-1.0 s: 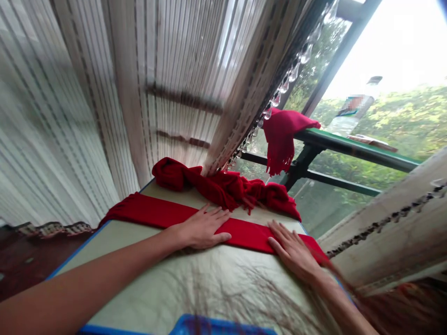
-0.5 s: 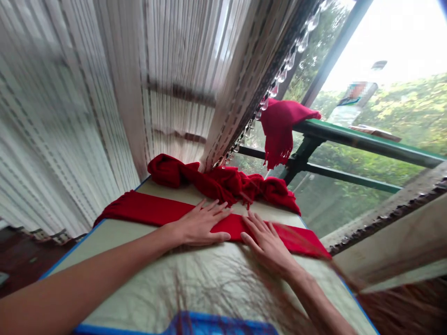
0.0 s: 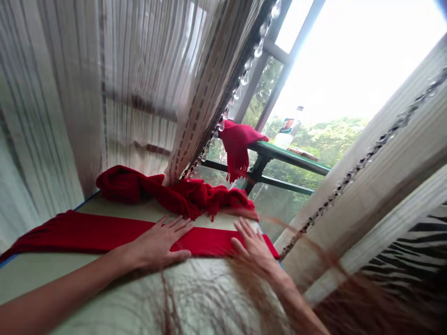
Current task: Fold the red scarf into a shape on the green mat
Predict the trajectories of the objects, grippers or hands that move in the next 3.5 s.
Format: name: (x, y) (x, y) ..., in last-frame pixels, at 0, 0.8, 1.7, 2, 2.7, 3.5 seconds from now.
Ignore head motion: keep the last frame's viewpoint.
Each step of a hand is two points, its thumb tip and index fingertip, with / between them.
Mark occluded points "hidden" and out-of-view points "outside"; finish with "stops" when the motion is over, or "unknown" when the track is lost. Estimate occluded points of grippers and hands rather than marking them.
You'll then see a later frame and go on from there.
left hand: (190, 255)/(195, 227) (190, 255)/(195, 229) (108, 253)/(121, 230) (103, 257)/(116, 233) (121, 240)/(121, 243) (90, 266)/(107, 240)
right hand: (233, 242)/(234, 224) (243, 241)/(242, 226) (241, 253)/(239, 236) (236, 260)/(238, 238) (184, 248)/(183, 235) (138, 280)/(147, 246)

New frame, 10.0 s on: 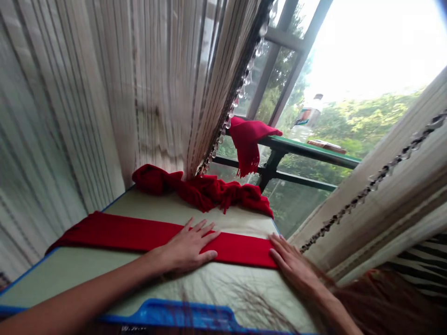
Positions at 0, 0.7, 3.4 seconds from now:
left hand: (218, 255)/(221, 233) (179, 245)/(187, 224) (255, 234)/(261, 224)
right hand: (273, 251)/(268, 237) (207, 249)/(212, 229) (249, 232)/(250, 217)

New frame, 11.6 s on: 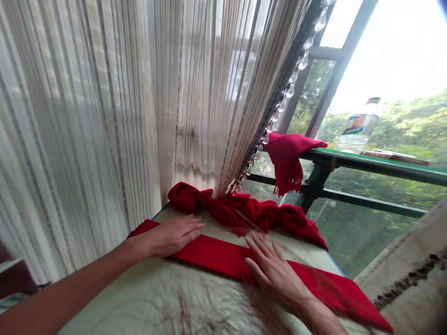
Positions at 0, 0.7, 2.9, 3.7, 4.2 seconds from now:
red scarf folded into a long strip: (229, 260) (229, 260) (213, 257) stops

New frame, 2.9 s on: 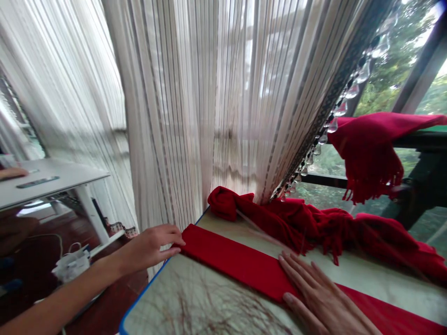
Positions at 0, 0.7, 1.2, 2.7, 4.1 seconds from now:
red scarf folded into a long strip: (269, 276) (269, 276) (272, 276) (319, 307) (319, 307)
left hand: (178, 248)/(184, 249) (175, 247)/(182, 248) (175, 248)/(183, 249) (248, 261)/(250, 239) (255, 254)/(259, 239)
right hand: (285, 299)/(276, 259) (293, 303)/(278, 259) (284, 297)/(278, 259) (286, 293)/(281, 258) (366, 312)/(353, 273)

